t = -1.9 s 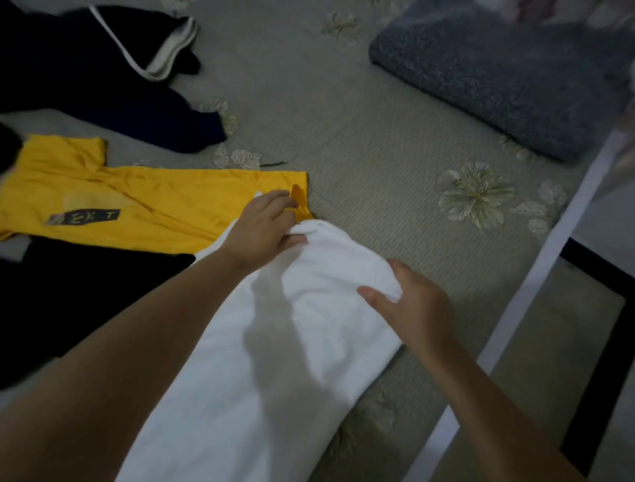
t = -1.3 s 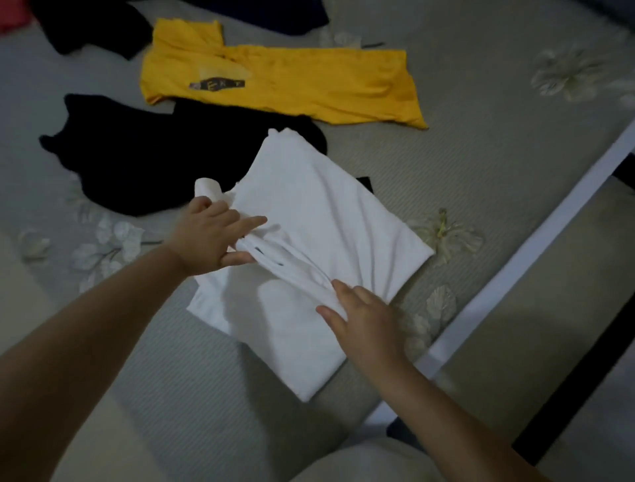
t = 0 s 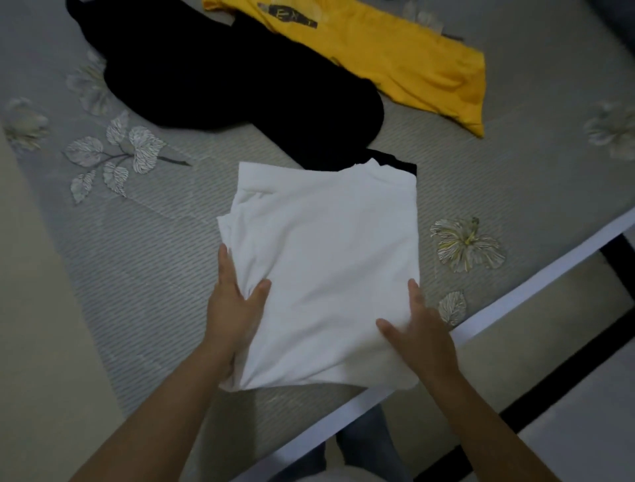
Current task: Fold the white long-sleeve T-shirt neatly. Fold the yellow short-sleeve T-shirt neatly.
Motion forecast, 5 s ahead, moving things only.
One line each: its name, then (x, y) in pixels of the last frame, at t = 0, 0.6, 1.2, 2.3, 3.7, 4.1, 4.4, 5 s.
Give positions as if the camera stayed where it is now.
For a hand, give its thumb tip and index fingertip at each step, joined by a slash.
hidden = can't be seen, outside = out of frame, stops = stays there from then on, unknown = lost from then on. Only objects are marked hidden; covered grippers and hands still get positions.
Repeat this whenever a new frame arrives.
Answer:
white long-sleeve T-shirt: (322, 273) (347, 275) outside outside outside stops
yellow short-sleeve T-shirt: (367, 48) (367, 48) (367, 48) (367, 48) (367, 48) (367, 48) (367, 48) (466, 113)
left hand: (269, 277)/(218, 242) (301, 270)/(264, 227) outside outside (603, 231)/(552, 236) (451, 209)/(419, 229) (377, 148)/(355, 163) (450, 116)/(422, 95)
right hand: (374, 317)/(406, 273) (388, 281)/(433, 233) outside outside outside/(615, 85) (484, 85)/(472, 55) (423, 73)/(431, 32) (541, 171)/(547, 209)

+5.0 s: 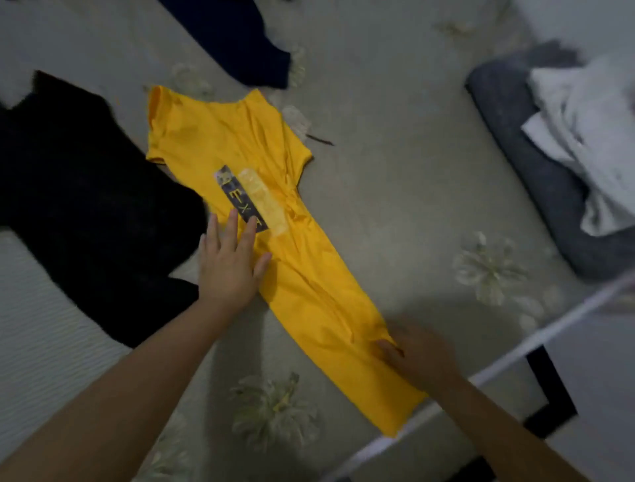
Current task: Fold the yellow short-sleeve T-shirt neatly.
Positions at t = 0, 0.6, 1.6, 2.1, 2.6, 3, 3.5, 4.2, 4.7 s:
yellow short-sleeve T-shirt: (286, 253) (320, 302) (406, 281) (421, 256) (424, 255) (452, 272) (470, 268) (532, 234) hidden
left hand: (273, 250)/(249, 216) (267, 295)/(259, 282) (346, 215)/(333, 195) (418, 163)/(407, 145) (459, 168)/(451, 158) (501, 202)/(495, 182) (521, 184)/(524, 179) unknown
right hand: (376, 329)/(395, 364) (347, 267)/(346, 253) (498, 202)/(507, 193) (510, 207)/(508, 223) (514, 205)/(507, 215) (563, 275)/(555, 282) (582, 239)/(570, 241) unknown

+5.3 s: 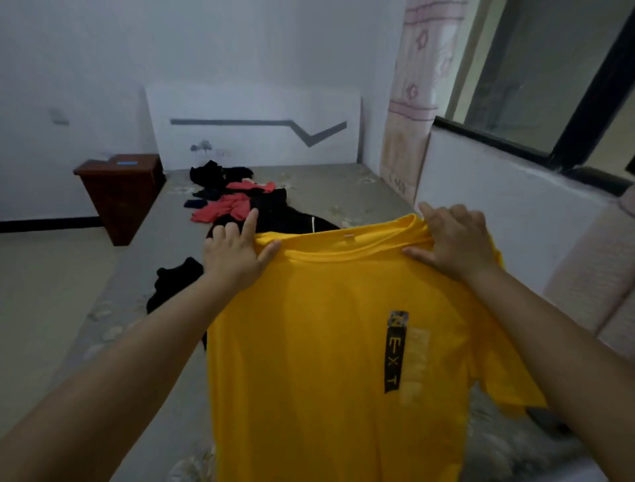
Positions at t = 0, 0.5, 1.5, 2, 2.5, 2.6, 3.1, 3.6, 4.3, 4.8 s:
yellow short-sleeve T-shirt: (342, 383) (343, 362) (335, 371) (343, 398) (349, 369) (345, 367) (338, 369) (336, 371) (337, 361) (348, 389)
left hand: (281, 237)/(254, 200) (314, 299)/(291, 295) (334, 328)/(320, 328) (360, 329)/(346, 323) (358, 321)/(345, 323) (346, 322)/(334, 322) (250, 352)/(228, 345) (242, 348)/(227, 340) (314, 333)/(299, 318) (323, 382)/(307, 376)
right hand: (401, 236)/(424, 207) (367, 300)/(378, 301) (398, 318)/(402, 328) (427, 326)/(449, 329) (396, 311)/(403, 312) (364, 340)/(371, 323) (329, 350)/(333, 344) (327, 350)/(332, 343) (338, 340)/(341, 336) (385, 383)/(393, 380)

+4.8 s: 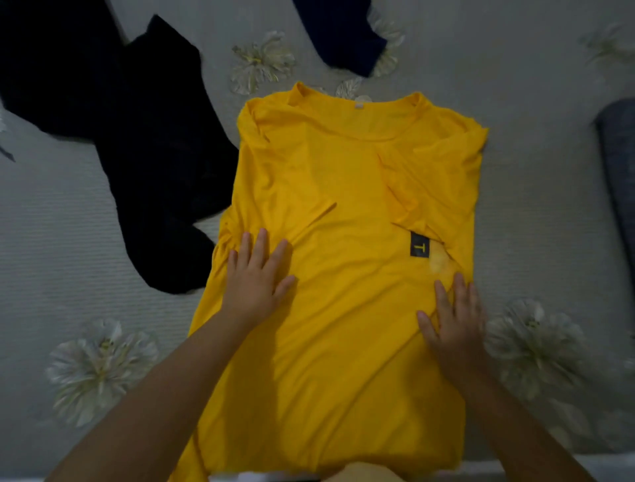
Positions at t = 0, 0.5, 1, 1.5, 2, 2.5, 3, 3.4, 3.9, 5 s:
yellow short-sleeve T-shirt: (347, 288) (341, 305) (339, 337) (338, 356) (362, 237) (358, 191) (353, 186) (393, 259) (386, 279) (439, 304)
left hand: (302, 275)/(284, 244) (241, 434)/(203, 402) (181, 466)/(180, 418) (203, 457)/(188, 406) (245, 195)/(218, 158) (272, 123)/(244, 84) (247, 230)/(217, 206) (296, 314)/(256, 297) (378, 314)/(349, 293) (540, 241)/(532, 221)
right hand: (418, 298)/(435, 283) (412, 441)/(467, 419) outside/(436, 451) outside/(474, 448) (484, 226)/(508, 199) (493, 125)/(512, 124) (475, 241)/(491, 250) (522, 315)/(560, 331) (513, 341)/(544, 355) (564, 327)/(554, 313)

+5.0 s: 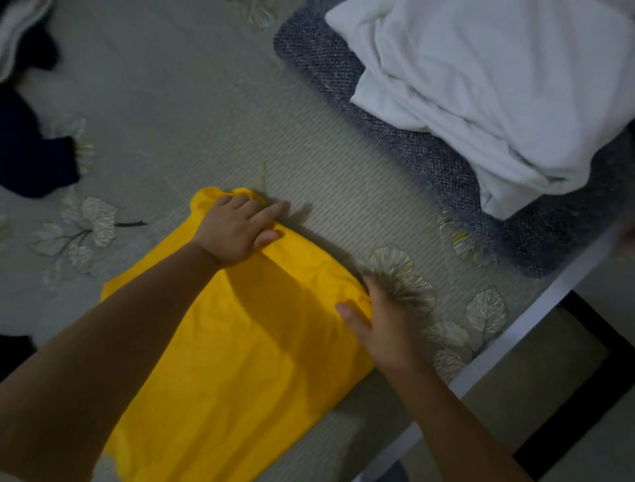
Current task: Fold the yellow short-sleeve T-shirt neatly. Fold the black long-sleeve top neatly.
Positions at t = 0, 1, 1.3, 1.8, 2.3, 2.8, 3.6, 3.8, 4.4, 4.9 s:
yellow short-sleeve T-shirt: (243, 348) (149, 404) (155, 397) (226, 464) (241, 475) (328, 361) (499, 39) (496, 44) (340, 14) (340, 14)
left hand: (281, 224)/(281, 199) (62, 449)/(67, 410) (91, 380)/(63, 338) (137, 477)/(122, 383) (176, 473)/(135, 406) (209, 306)/(135, 217) (443, 44)/(428, 5) (437, 50)/(426, 10) (120, 333)/(78, 271) outside
right hand: (328, 299)/(359, 260) outside/(220, 477) (179, 471)/(227, 441) outside/(379, 476) outside/(350, 451) (445, 347)/(487, 283) (578, 101)/outside (590, 112)/outside (286, 301)/(305, 238) outside

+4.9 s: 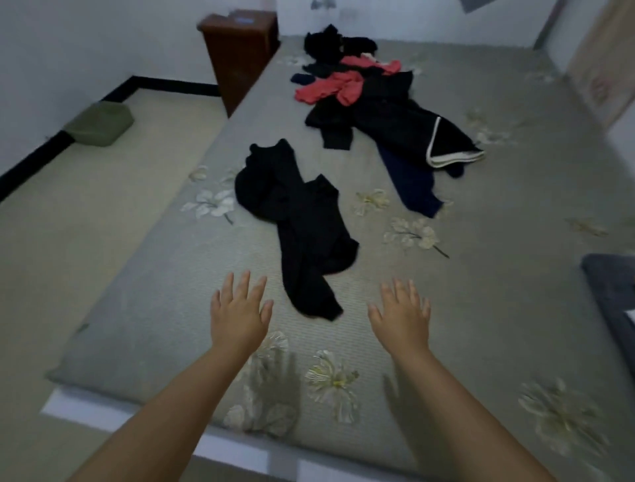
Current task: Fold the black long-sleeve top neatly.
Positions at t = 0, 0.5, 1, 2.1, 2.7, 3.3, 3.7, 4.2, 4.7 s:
black long-sleeve top: (298, 219) (298, 219) (297, 220) (314, 298) (334, 276) (345, 65) (196, 57) (146, 236) (275, 288)
left hand: (271, 292)/(262, 265) (247, 271)/(241, 268) (266, 266)/(260, 266) (341, 256)/(338, 258) (352, 232)/(374, 215) outside outside unknown
right hand: (370, 299)/(382, 275) (338, 248)/(357, 238) (343, 251)/(347, 253) (390, 348)/(421, 351) (427, 302)/(421, 302) outside unknown

